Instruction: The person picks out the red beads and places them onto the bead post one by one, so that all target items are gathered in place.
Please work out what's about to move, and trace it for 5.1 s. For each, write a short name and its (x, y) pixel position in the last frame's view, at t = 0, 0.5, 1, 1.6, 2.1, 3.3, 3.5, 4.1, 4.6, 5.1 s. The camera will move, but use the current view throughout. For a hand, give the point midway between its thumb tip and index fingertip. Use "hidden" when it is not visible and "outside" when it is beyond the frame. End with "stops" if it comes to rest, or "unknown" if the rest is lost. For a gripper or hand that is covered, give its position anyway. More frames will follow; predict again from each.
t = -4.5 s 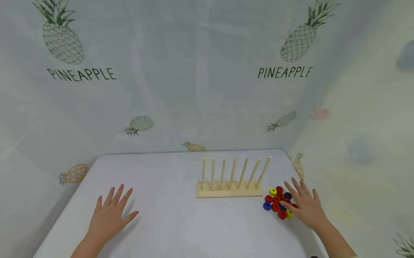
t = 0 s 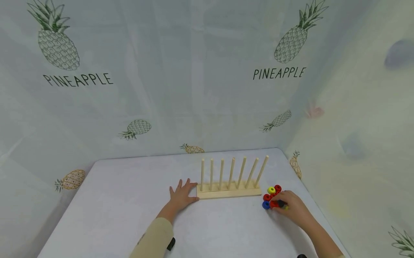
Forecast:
red bead: (274, 204) (267, 200) (259, 194) (251, 185) (246, 176) (238, 159) (236, 157) stops
right hand: (275, 209) (269, 204) (262, 198) (253, 189) (246, 181) (239, 162) (238, 161) stops

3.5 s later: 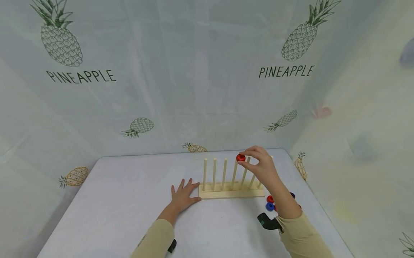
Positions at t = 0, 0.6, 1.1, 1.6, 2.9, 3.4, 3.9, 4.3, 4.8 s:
red bead: (241, 158) (239, 157) (238, 157) (238, 157) (237, 160) (232, 188) stops
right hand: (242, 161) (240, 160) (240, 159) (240, 160) (238, 162) (241, 161) (251, 166) (259, 173) (266, 184)

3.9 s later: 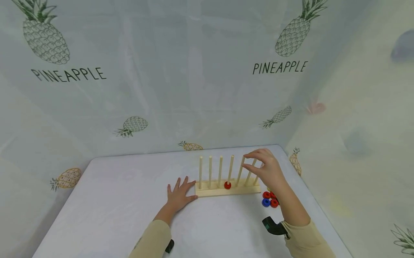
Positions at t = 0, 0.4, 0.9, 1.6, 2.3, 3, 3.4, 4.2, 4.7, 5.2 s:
right hand: (247, 164) (255, 171) (262, 181) (268, 189) (275, 197) (277, 203) (276, 205) stops

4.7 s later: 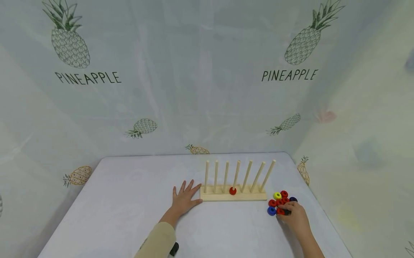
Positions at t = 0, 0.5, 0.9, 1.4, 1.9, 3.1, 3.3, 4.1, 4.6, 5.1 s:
red bead: (281, 211) (281, 210) (278, 206) (271, 198) (265, 189) (249, 170) (247, 167) (241, 162) stops
right hand: (283, 216) (282, 214) (279, 209) (273, 202) (265, 191) (248, 171) (247, 169) (240, 163) stops

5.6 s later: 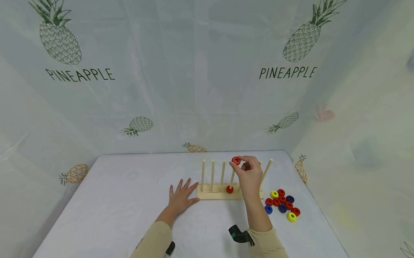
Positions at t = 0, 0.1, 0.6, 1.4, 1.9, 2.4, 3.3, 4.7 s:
red bead: (236, 161) (236, 161) (236, 160) (235, 162) (235, 165) (230, 186) stops
right hand: (236, 162) (236, 162) (236, 162) (235, 163) (235, 163) (240, 167) (260, 187) (273, 202)

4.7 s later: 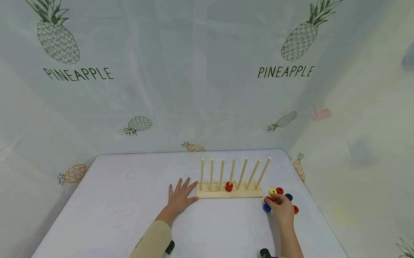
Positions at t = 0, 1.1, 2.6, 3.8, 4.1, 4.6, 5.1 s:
red bead: (267, 200) (267, 200) (256, 189) (247, 176) (246, 172) (246, 164) (243, 160)
right hand: (272, 201) (270, 202) (257, 190) (248, 178) (246, 175) (246, 167) (243, 163)

